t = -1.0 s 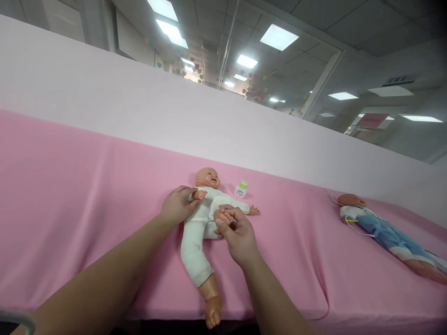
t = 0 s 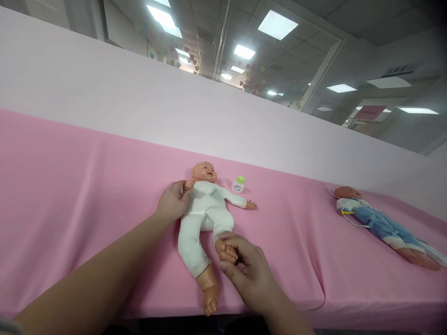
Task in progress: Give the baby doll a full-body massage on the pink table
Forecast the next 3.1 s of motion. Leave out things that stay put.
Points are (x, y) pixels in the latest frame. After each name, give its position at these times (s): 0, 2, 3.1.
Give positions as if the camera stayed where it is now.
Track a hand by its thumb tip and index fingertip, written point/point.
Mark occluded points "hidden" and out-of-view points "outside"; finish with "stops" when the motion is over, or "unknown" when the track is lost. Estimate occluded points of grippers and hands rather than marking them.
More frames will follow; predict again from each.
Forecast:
left hand: (189, 190)/(189, 186) (167, 186)/(145, 172) (212, 190)/(202, 187)
right hand: (221, 265)/(220, 249) (230, 317)/(225, 286) (224, 199)/(220, 200)

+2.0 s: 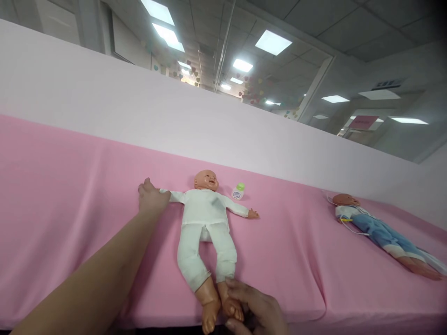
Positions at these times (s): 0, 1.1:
baby doll in white outfit: (205, 223) (206, 214)
left hand: (168, 192)/(148, 178) (213, 196)/(202, 193)
right hand: (230, 326)/(226, 293) (225, 205)/(220, 207)

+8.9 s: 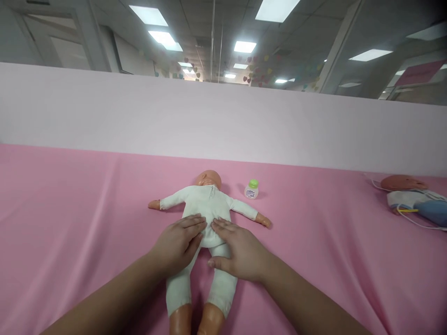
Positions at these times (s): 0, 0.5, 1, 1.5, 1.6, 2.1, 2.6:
left hand: (199, 234)/(209, 223) (204, 219)/(202, 221) unknown
right hand: (207, 264)/(210, 223) (214, 226)/(204, 220) (218, 222)/(213, 226) (215, 221)/(211, 207) (216, 220)/(213, 205) (214, 222)/(213, 201) (213, 225)/(210, 201)

